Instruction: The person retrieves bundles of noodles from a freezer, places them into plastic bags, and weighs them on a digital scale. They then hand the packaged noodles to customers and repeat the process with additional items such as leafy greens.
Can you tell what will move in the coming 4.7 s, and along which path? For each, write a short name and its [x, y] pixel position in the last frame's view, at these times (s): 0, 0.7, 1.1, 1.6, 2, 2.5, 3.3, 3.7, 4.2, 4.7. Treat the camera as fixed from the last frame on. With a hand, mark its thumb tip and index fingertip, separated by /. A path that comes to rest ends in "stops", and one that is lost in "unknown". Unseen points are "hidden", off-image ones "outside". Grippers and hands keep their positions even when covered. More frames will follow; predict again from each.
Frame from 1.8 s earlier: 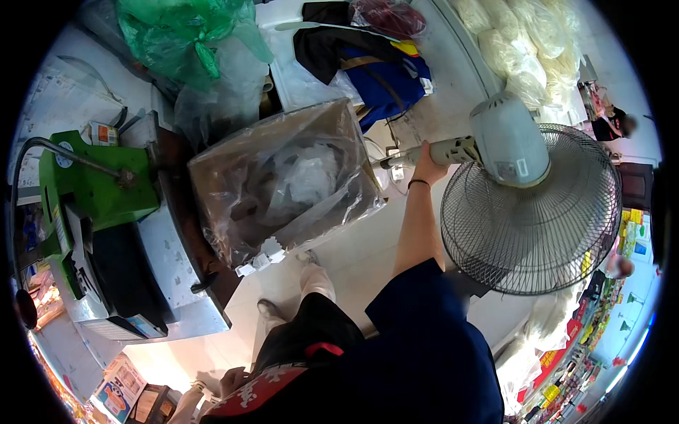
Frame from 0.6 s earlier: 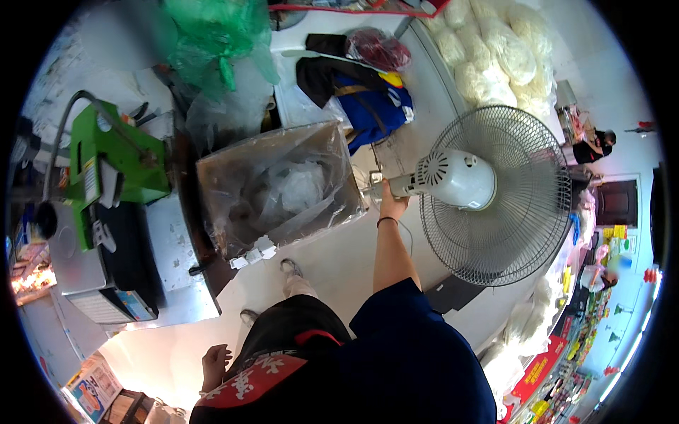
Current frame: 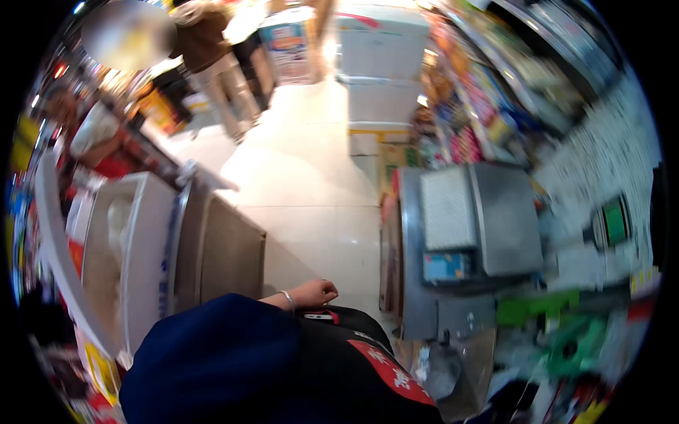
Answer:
white foam box lid: [58, 249] [58, 249] [58, 249] [58, 249] [58, 249] [58, 249] [102, 254] [105, 255] [69, 258] [69, 258]
left hand: [335, 296]/[335, 294] [257, 251]/[259, 250] [236, 239]/[228, 255] [243, 245]/[250, 266] [220, 248]/[237, 254] [132, 327]/[122, 332] [116, 361]/[117, 360] [115, 361]/[108, 371] [192, 231]/[193, 230] [203, 229]/[209, 228]
right hand: [422, 378]/[417, 377] [351, 211]/[352, 216] [375, 225]/[380, 223] [377, 211]/[383, 208] [349, 212]/[354, 209] [351, 218]/[357, 217] [356, 234]/[361, 233] [334, 235]/[339, 237] [204, 212]/[211, 212] [188, 257]/[200, 254]

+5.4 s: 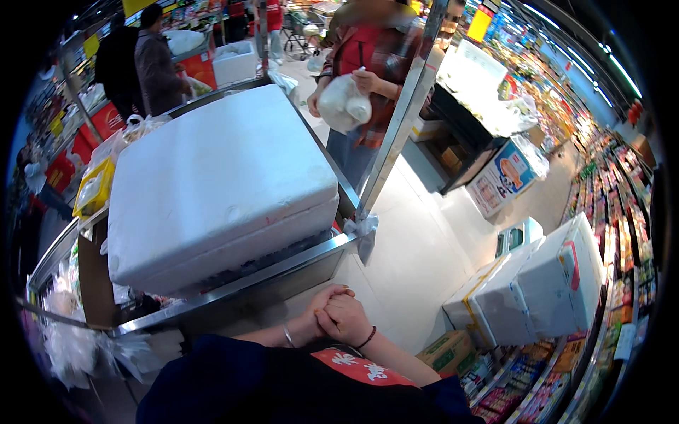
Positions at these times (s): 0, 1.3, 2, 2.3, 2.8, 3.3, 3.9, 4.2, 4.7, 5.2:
left hand: [343, 286]/[349, 295] [286, 307]/[304, 313] [203, 344]/[212, 331] [201, 379]/[206, 368] outside outside outside outside unknown
right hand: [318, 313]/[326, 316] [279, 353]/[287, 348] [215, 368]/[215, 364] [210, 386]/[208, 383] [161, 392]/[155, 389] [133, 390]/[129, 386] [108, 408]/[108, 406] [108, 417]/[109, 416] unknown

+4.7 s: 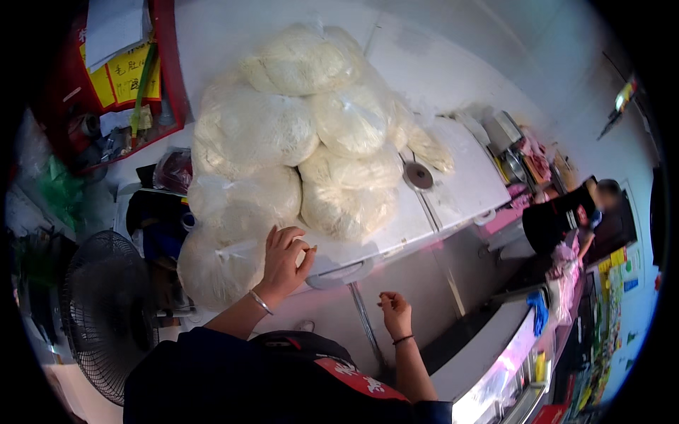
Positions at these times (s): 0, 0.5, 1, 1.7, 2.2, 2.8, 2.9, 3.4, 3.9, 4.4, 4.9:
knotted plastic bag of noodles: [302, 60] [302, 60] [300, 62] [306, 301] outside outside outside hidden hidden hidden hidden
left hand: [312, 252]/[306, 252] [300, 248]/[297, 241] [297, 249]/[296, 244] [260, 290]/[272, 268] outside outside outside unknown
right hand: [383, 297]/[382, 297] [359, 69]/[361, 66] [323, 44]/[329, 44] [320, 256]/[307, 248] outside unknown

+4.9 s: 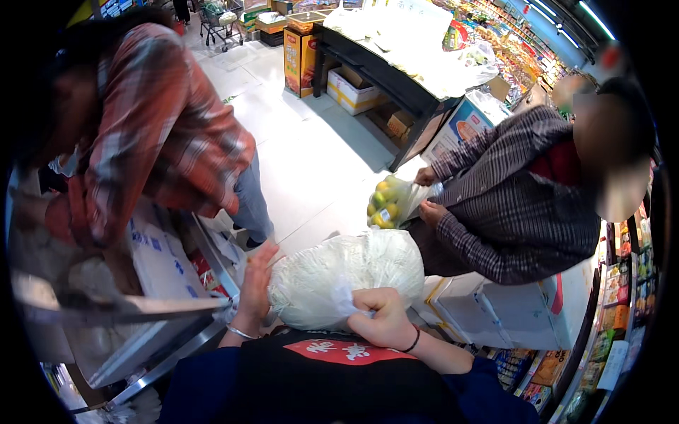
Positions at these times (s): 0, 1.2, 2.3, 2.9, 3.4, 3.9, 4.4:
knotted plastic bag of noodles: [345, 278] [345, 69] [369, 47] stops
open bag of wavy noodles: hidden [384, 22] [384, 22] [384, 22] [388, 19] [386, 1] [390, 19]
left hand: [253, 259]/[273, 245] [306, 76]/[316, 80] [355, 42]/[352, 42] [372, 20]/[373, 22] [377, 12]/[376, 16] outside outside
right hand: [352, 314]/[371, 316] [354, 54]/[363, 55] [374, 48]/[389, 48] [381, 25]/[384, 22] [404, 29]/[402, 29] outside [430, 20]/[430, 20]

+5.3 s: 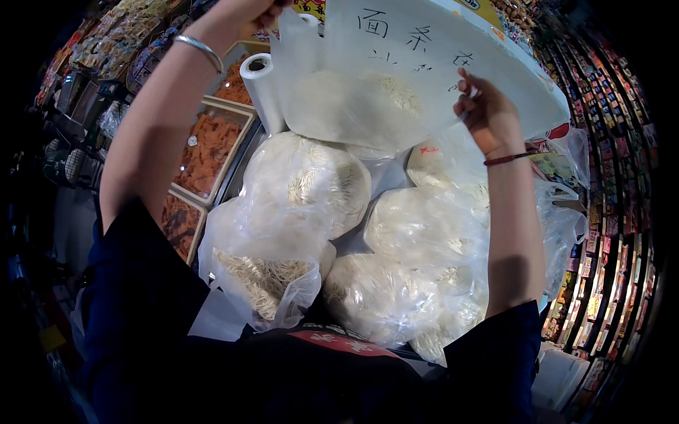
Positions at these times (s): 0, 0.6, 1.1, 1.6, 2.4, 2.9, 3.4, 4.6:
open bag of wavy noodles: [355, 106] [356, 120] [353, 90] [360, 100] stops
open bag of thin noodles: [419, 226] [419, 226] [419, 226] [419, 226] [433, 238] [444, 239] [436, 246] [436, 246]
left hand: outside outside outside [247, 12]/outside [437, 207]/[435, 211] [363, 176]/[366, 175] [385, 326]/[396, 315] [402, 313]/[395, 315]
right hand: [472, 75]/[459, 72] [429, 159]/[436, 149] [387, 117]/[411, 101] [455, 151]/[476, 138] [462, 287]/[469, 287] [526, 258]/[520, 247] [411, 342]/[412, 338] [397, 324]/[401, 322]

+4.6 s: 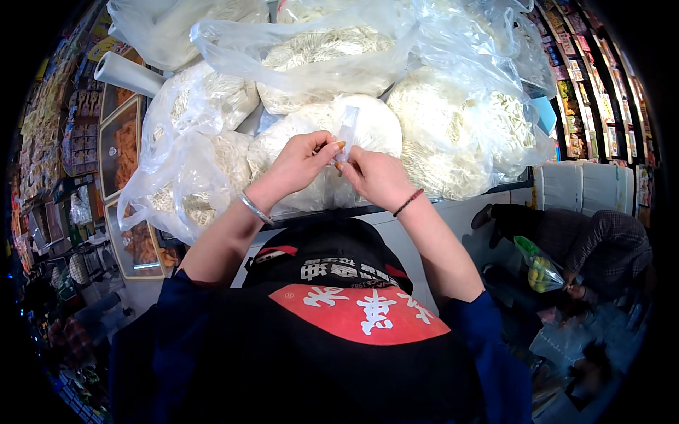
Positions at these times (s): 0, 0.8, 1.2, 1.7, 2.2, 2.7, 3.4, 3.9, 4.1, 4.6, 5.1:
knotted plastic bag of noodles: [327, 148] [327, 150] [326, 146] [328, 142] [331, 143] [371, 133] [324, 141] [302, 153] [284, 152] [281, 153] [451, 189]
empty clear plastic bag: [456, 48] [456, 48] [456, 48] [456, 48] [456, 48] [444, 64] [323, 9] [174, 48] [197, 55] [155, 171] [200, 55]
left hand: [338, 148]/[336, 156] [312, 179]/[302, 168] [310, 177]/[297, 170] [305, 184]/[297, 178] [220, 116]/[218, 122] [413, 72]/[399, 51] [153, 43]/[165, 34] [92, 150]/[84, 138] [95, 155]/[95, 137] [63, 171]/[68, 186] outside
right hand: [346, 166]/[354, 163] [353, 183]/[350, 158] [371, 179]/[374, 169] [354, 178]/[355, 158] [426, 148]/[429, 118] [433, 98]/[433, 92] [419, 148]/[428, 111] [296, 150]/[297, 134] [305, 156]/[294, 163] [400, 120]/[387, 177] unknown

